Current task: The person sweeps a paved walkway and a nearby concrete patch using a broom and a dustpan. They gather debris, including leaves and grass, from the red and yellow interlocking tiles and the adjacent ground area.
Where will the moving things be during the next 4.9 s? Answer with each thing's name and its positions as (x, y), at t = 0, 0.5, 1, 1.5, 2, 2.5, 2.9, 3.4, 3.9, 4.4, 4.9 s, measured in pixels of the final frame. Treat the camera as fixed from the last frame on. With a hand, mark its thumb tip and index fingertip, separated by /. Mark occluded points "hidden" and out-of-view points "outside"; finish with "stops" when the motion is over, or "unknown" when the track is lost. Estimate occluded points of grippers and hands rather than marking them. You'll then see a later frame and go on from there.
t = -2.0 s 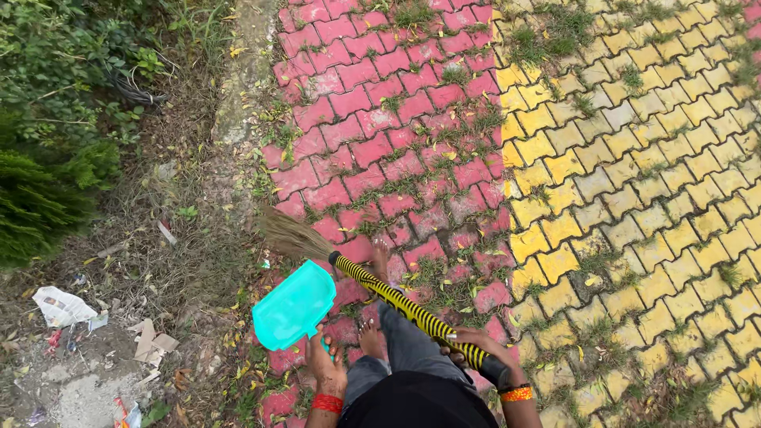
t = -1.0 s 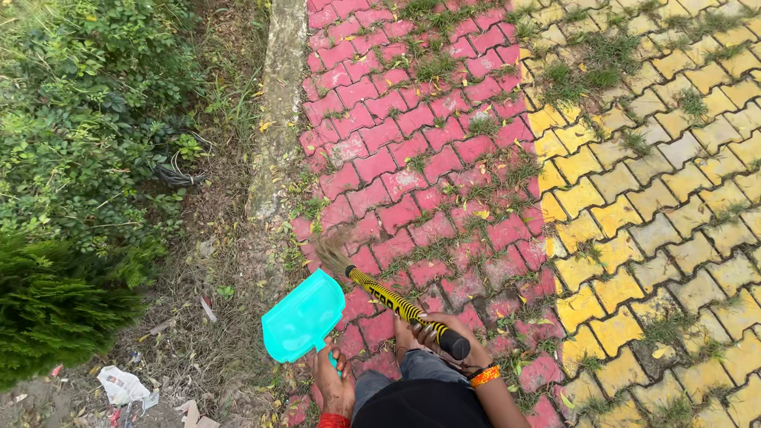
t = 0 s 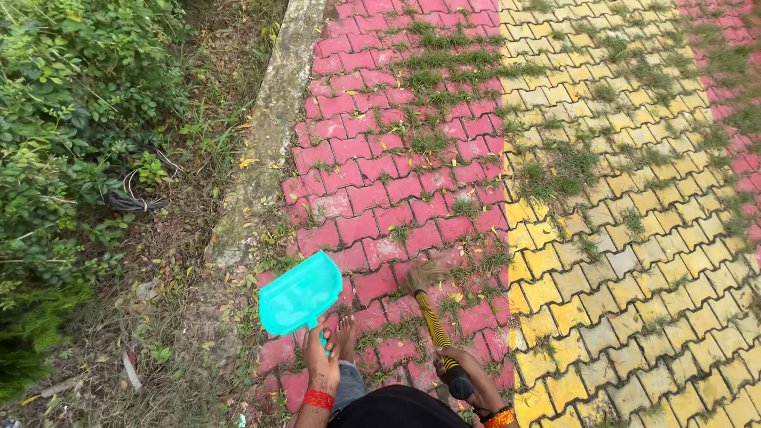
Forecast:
turquoise plastic dustpan: (301, 295) (284, 277) (250, 266) (253, 169) (273, 144) (272, 78) (286, 44) (280, 29) outside outside outside
grass broom with yellow-black striped handle: (434, 326) (404, 272) (420, 236) (370, 165) (429, 145) (344, 87) (390, 64) (382, 42) (388, 11) (433, 15) outside
left hand: (319, 326)/(322, 320) (300, 294)/(303, 289) (268, 268)/(269, 266) (267, 186)/(271, 186) (285, 156)/(286, 159) (282, 87)/(286, 92) (294, 55)/(298, 61) (293, 37)/(293, 42) (316, 10)/(318, 17) (324, 0)/(326, 7) outside
right hand: (442, 353)/(439, 358) (453, 304)/(435, 310) (411, 247)/(407, 253) (419, 188)/(401, 195) (418, 165)/(415, 170) (363, 106)/(364, 112) (399, 90)/(397, 95) (374, 59)/(375, 62) (406, 31)/(405, 40) (416, 29)/(418, 36) (400, 5)/(396, 13)

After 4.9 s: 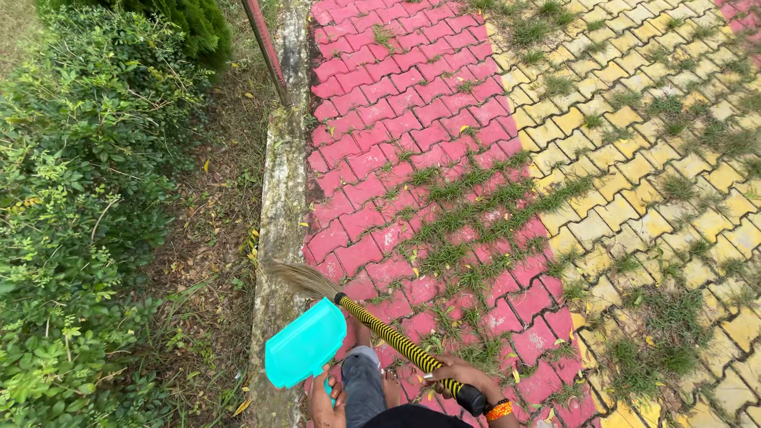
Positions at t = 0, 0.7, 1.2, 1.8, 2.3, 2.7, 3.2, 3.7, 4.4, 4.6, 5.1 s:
turquoise plastic dustpan: (306, 344) (287, 265) (294, 229) (288, 217) (311, 174) (326, 145) (314, 150) (319, 90) (291, 84) (293, 84) (317, 44)
grass broom with yellow-black striped handle: (378, 328) (457, 246) (355, 239) (451, 196) (381, 181) (431, 138) (442, 126) (377, 103) (417, 86) (375, 85) (414, 49)
left hand: (322, 366)/(327, 360) (302, 283)/(306, 279) (306, 251)/(309, 251) (300, 234)/(304, 235) (322, 190)/(325, 192) (335, 163)/(339, 165) (326, 163)/(329, 165) (329, 105)/(331, 108) (302, 95)/(303, 99) (304, 96)/(306, 100) (327, 59)/(330, 61)
right hand: (427, 376)/(421, 372) (436, 276)/(444, 275) (390, 274)/(390, 275) (436, 224)/(446, 226) (400, 201)/(398, 207) (447, 165)/(444, 168) (432, 148)/(434, 153) (416, 117)/(413, 127) (399, 105)/(408, 111) (384, 104)/(391, 108) (421, 64)/(421, 71)

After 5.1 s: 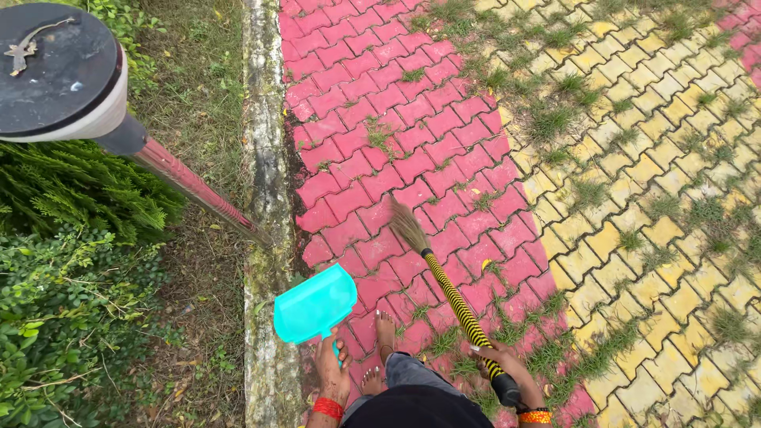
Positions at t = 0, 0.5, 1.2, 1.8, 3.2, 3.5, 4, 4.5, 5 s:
turquoise plastic dustpan: (315, 304) (299, 318) (316, 276) (295, 220) (269, 120) (293, 72) (279, 69) (271, 13) outside
grass broom with yellow-black striped handle: (457, 302) (450, 269) (428, 245) (419, 207) (348, 110) (356, 73) (408, 41) (324, 13) outside
left hand: (333, 334)/(336, 329) (319, 336)/(321, 331) (333, 296)/(336, 292) (312, 240)/(316, 236) (283, 134)/(286, 139) (304, 90)/(307, 93) (295, 84)/(297, 86) (286, 27)/(288, 29) (282, 11)/(285, 15)
right hand: (474, 347)/(470, 344) (437, 297)/(440, 303) (454, 282)/(451, 282) (406, 225)/(409, 232) (366, 133)/(367, 139) (385, 96)/(381, 102) (396, 57)/(395, 66) (356, 22)/(356, 30) outside/(392, 2)

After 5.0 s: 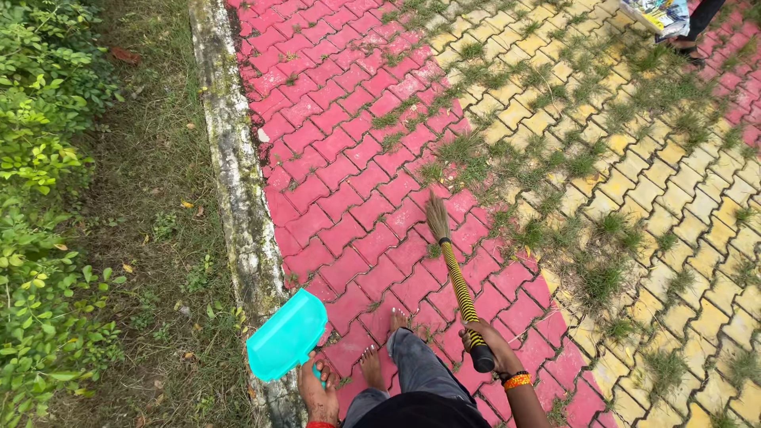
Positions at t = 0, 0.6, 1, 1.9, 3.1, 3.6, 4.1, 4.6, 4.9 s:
turquoise plastic dustpan: (288, 335) (282, 318) (295, 247) (293, 197) (283, 70) (290, 73) (270, 33) (268, 5) outside
grass broom with yellow-black striped handle: (459, 283) (359, 299) (415, 224) (358, 181) (347, 79) (406, 25) (326, 16) outside outside
left hand: (310, 357)/(313, 351) (304, 337)/(305, 335) (316, 272)/(318, 269) (313, 209)/(314, 211) (298, 84)/(300, 85) (304, 79)/(306, 81) (287, 45)/(288, 46) (283, 17)/(284, 20) (282, 9)/(283, 12)
right hand: (465, 321)/(464, 318) (398, 318)/(395, 319) (441, 260)/(438, 261) (397, 197)/(395, 201) (389, 92)/(386, 98) (402, 41)/(406, 44) (358, 12)/(352, 24) outside/(376, 5) outside

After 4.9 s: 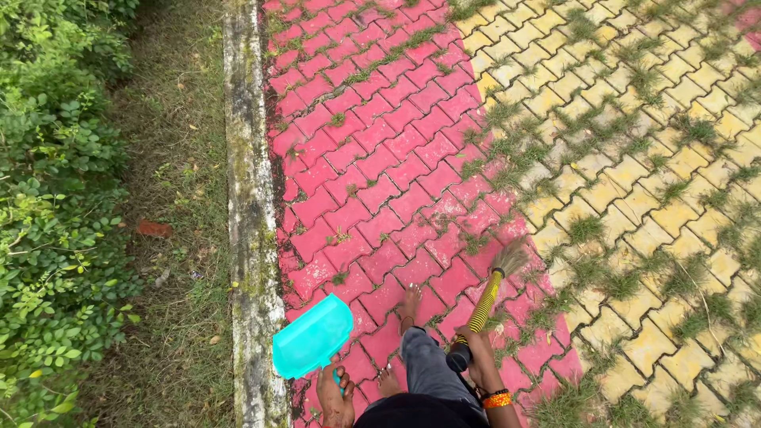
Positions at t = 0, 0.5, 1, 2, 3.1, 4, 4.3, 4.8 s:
turquoise plastic dustpan: (313, 336) (320, 243) (331, 227) (323, 129) (364, 63) (345, 4) (337, 13) (306, 9)
grass broom with yellow-black striped handle: (485, 304) (390, 238) (477, 189) (444, 107) (434, 36) outside outside outside
left hand: (331, 362)/(332, 360) (340, 267)/(341, 263) (349, 243)/(350, 243) (338, 142)/(341, 144) (377, 77)/(379, 78) (358, 18)/(360, 21) (348, 24)/(350, 25) (318, 16)/(320, 19)
right hand: (458, 327)/(460, 330) (432, 253)/(423, 262) (473, 220)/(474, 223) (468, 127)/(464, 133) (455, 55)/(452, 61) outside/(403, 5) outside outside

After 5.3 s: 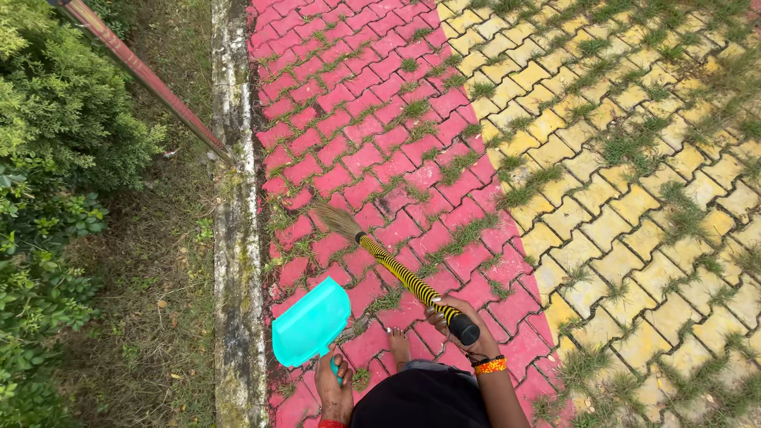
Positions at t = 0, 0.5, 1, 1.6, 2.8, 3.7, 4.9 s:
turquoise plastic dustpan: (312, 322) (303, 292) (276, 214) (271, 190) (261, 94) (254, 10) outside
grass broom with yellow-black striped handle: (398, 271) (466, 241) (342, 201) (411, 129) (387, 50) outside outside
left hand: (328, 351)/(333, 344) (323, 316)/(326, 310) (293, 232)/(297, 230) (284, 204)/(288, 205) (274, 105)/(274, 109) (265, 22)/(268, 23) outside
right hand: (441, 299)/(427, 302) (452, 266)/(454, 270) (387, 204)/(376, 216) (412, 147)/(414, 152) (375, 71)/(384, 76) outside outside

